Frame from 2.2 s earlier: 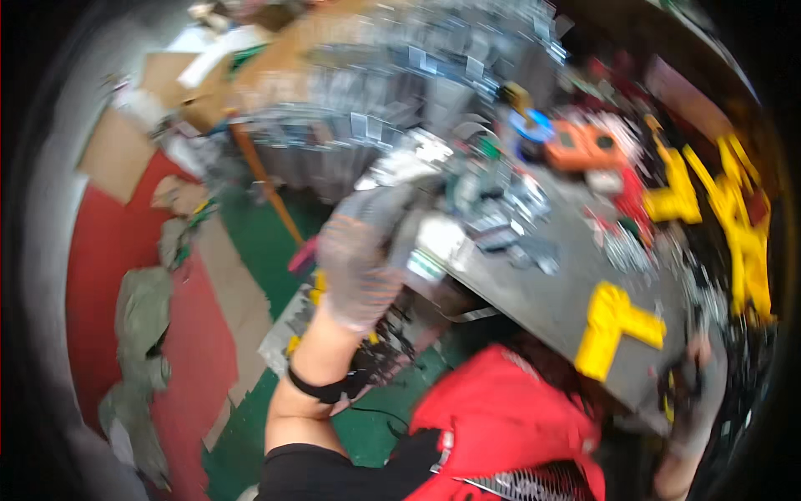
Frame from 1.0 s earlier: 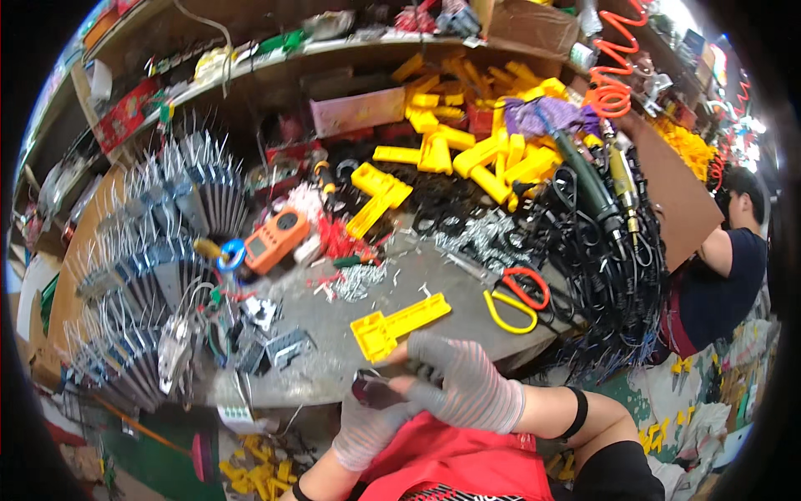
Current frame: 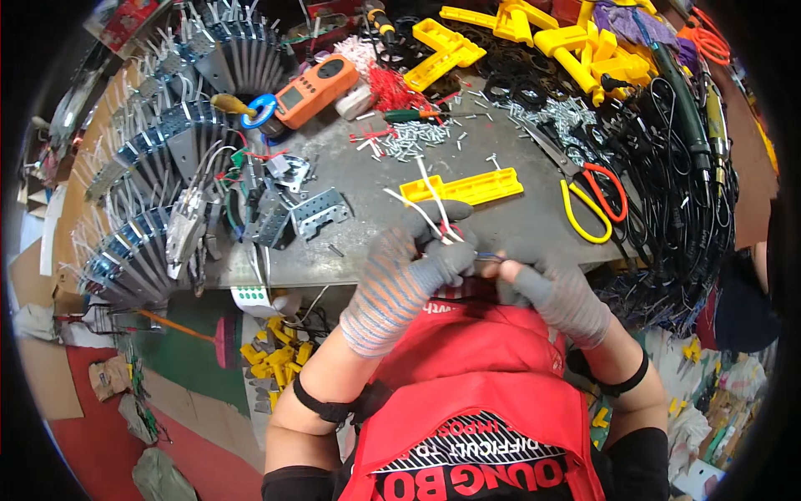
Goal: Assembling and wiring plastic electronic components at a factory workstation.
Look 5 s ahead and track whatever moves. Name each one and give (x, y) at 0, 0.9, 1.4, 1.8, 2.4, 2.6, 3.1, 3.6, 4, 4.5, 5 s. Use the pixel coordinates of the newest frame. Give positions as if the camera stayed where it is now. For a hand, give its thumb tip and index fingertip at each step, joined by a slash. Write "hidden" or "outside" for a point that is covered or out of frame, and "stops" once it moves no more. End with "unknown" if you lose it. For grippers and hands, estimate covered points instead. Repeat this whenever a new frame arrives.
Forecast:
scissors with red and yellow handles: (579, 184) (579, 184) (579, 184) (579, 184) (579, 184) (579, 184) (579, 184) (579, 184) (579, 184) (576, 179) (569, 313)
white wire sleeves: (428, 207) (471, 255) (493, 282) (493, 299) (481, 299) (477, 313) (471, 318) (465, 323) (459, 311) (441, 312) (428, 315)
thin red wire: (451, 232) hidden hidden hidden (468, 296) hidden hidden hidden (465, 307) hidden hidden
short black cord piece with blue and brown leads: (491, 257) (520, 282) (527, 273) hidden hidden hidden (499, 330) (513, 314) (508, 301) (502, 295) (480, 296)
left hand: (469, 250)/(460, 217) (509, 311)/(519, 264) (475, 286)/(466, 295) (476, 301)/(463, 297) (449, 300)/(434, 300) (479, 322)/(455, 292) (479, 346)/(469, 339) (437, 342)/(418, 342) (450, 331)/(440, 325) (434, 322)/(431, 332) (425, 322)/(431, 334)
right hand: (505, 276)/(489, 269) (542, 291)/(529, 302) (555, 277)/(545, 294) (489, 314)/(490, 291) (519, 304)/(506, 284) (505, 304)/(506, 299) (511, 334)/(520, 329) (529, 313)/(533, 311) (528, 300)/(529, 302) (592, 211)/(594, 175) (572, 362)/(542, 308)

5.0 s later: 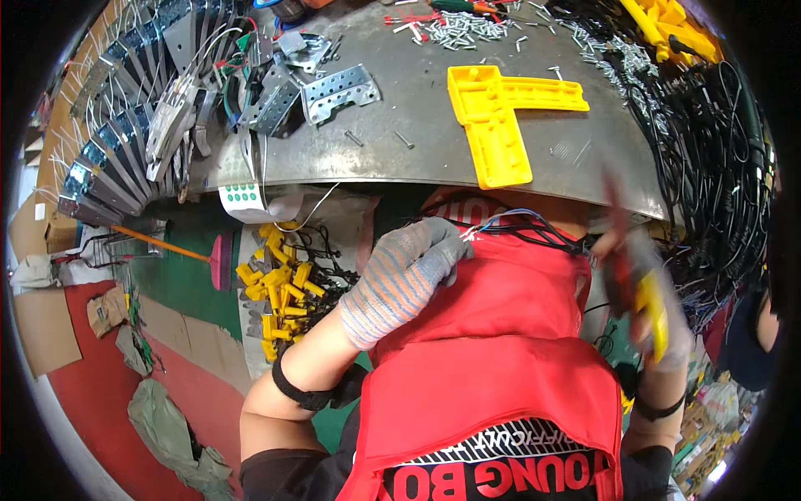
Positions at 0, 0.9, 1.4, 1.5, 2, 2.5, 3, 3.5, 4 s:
scissors with red and yellow handles: (632, 266) (527, 309) (648, 276) (648, 269) (644, 289) (691, 145) (688, 125) stops
white wire sleeves: (466, 235) (478, 250) hidden hidden hidden hidden (480, 294) (467, 308) (467, 255)
short black cord piece with blue and brown leads: (526, 225) (548, 227) (552, 276) (552, 276) (551, 269) (325, 229) hidden hidden hidden
left hand: (463, 243)/(465, 260) (480, 259)/(469, 280) (449, 247)/(453, 258) (454, 248)/(453, 254) (503, 281)/(499, 272) (271, 231)/(273, 227) (475, 304)/(483, 287) (466, 319)/(472, 305) (428, 167)/(510, 211)
right hand: (645, 324)/(596, 254) (499, 333)/(523, 306) (611, 295)/(615, 275) (621, 290)/(625, 265) (624, 295)/(631, 270) (698, 150)/(711, 123) (522, 315)/(515, 304) (492, 282)/(493, 277) (512, 276)/(508, 271)

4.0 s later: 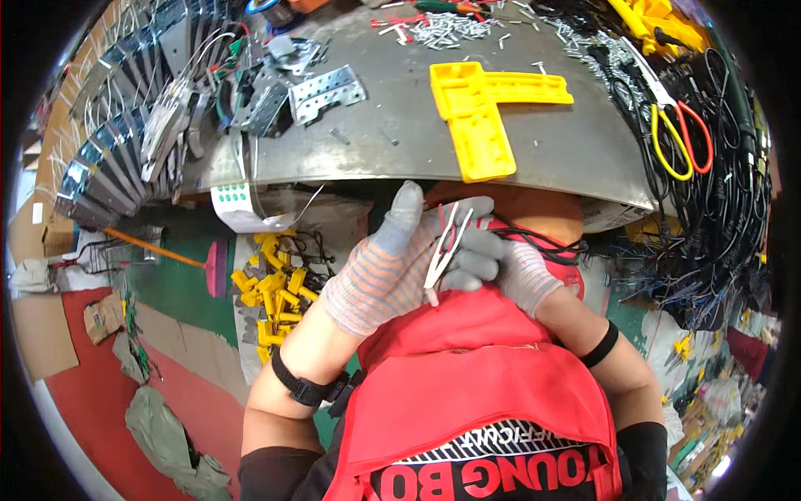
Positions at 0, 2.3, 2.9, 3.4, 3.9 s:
white wire sleeves: (444, 253) (477, 169) (574, 93) (555, 109) (520, 162)
thin red wire: (442, 223) (465, 171) (448, 153) (479, 89) (443, 82)
left hand: (400, 169)/(488, 209) (477, 183)/(490, 209) (461, 163)/(469, 184) (503, 91)/(499, 107) (448, 96)/(445, 95)
right hand: (501, 277)/(497, 273) (605, 129)/(608, 98) (613, 75)/(616, 94) (589, 83)/(593, 106) (571, 135)/(575, 148)

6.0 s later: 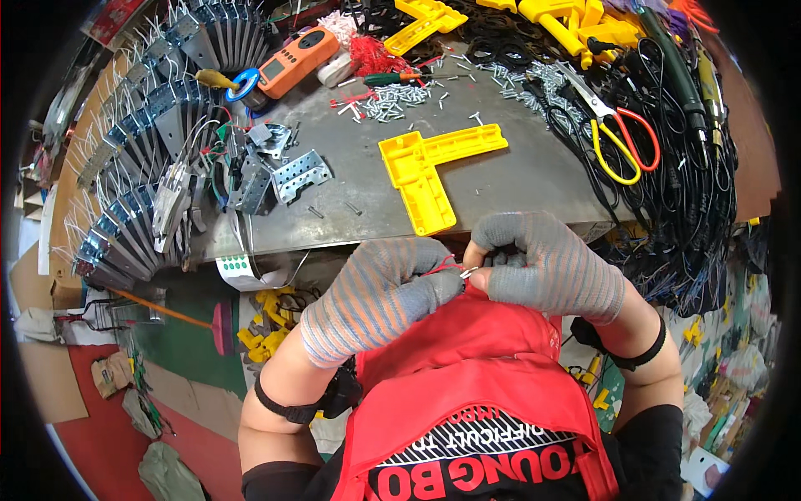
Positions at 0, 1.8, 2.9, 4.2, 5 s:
white wire sleeves: (469, 272) (313, 95) hidden (300, 104) (300, 104)
thin red wire: (448, 267) (256, 188) (333, 174) (432, 213) (436, 218)
left hand: (453, 286)/(442, 295) (237, 198)/(303, 170) (318, 190)/(331, 197) (418, 225)/(414, 221) (431, 244)/(421, 244)
right hand: (479, 281)/(475, 269) (329, 81)/(345, 98) (341, 159)/(323, 129) (444, 212)/(457, 205) (453, 219)/(452, 215)

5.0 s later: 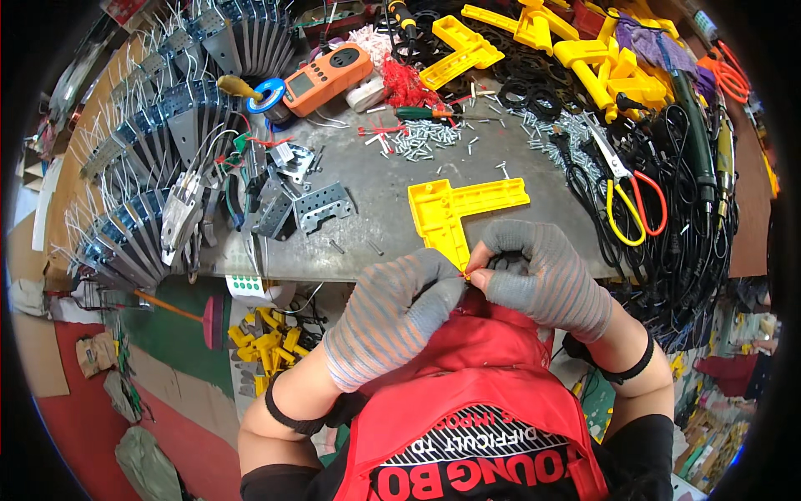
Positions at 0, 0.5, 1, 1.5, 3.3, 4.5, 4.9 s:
teal-handled needle-nose pliers: (240, 213) (240, 213) (240, 213) (240, 213) hidden (503, 310) (499, 309)
thin red wire: (464, 276) (474, 306) (482, 336) (331, 257) hidden (466, 301) (465, 295)
left hand: (457, 300)/(447, 298) (411, 307)/(422, 287) (470, 348)/(471, 335) (322, 271)/(323, 263) (419, 311)/(424, 276) (475, 305)/(467, 305) (475, 307)/(467, 303)
right hand: (481, 280)/(479, 274) (440, 321)/(441, 299) (495, 344)/(490, 347) (483, 263)/(482, 239) (479, 318)/(488, 293) (516, 370)/(495, 347) (513, 369)/(492, 342)

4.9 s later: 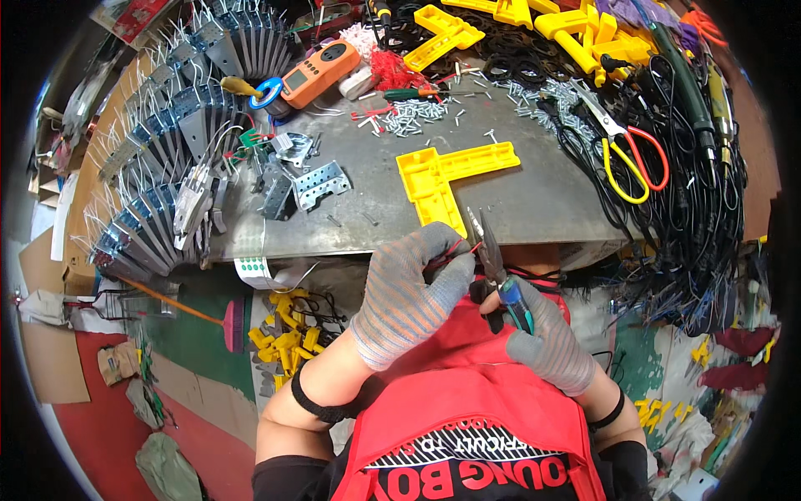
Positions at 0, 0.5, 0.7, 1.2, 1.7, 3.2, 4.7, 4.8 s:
teal-handled needle-nose pliers: (501, 279) (499, 289) (513, 288) (527, 281) (489, 279) (483, 298) (569, 173) (569, 173)
thin red wire: (453, 254) (464, 274) (481, 278) (439, 245) (462, 263) (460, 296) hidden hidden
left hand: (464, 265)/(457, 263) (467, 283)/(461, 279) (471, 290)/(466, 291) (448, 261)/(440, 269) (459, 277)/(455, 262) (449, 299)/(458, 304) (449, 284)/(459, 293) (447, 271)/(455, 278)
right hand: (517, 337)/(491, 309) (522, 320)/(511, 284) (544, 318)/(525, 297) (548, 334)/(521, 305) (514, 323)/(494, 284) (526, 348)/(487, 317) (468, 299)/(466, 270) (471, 291)/(477, 274)

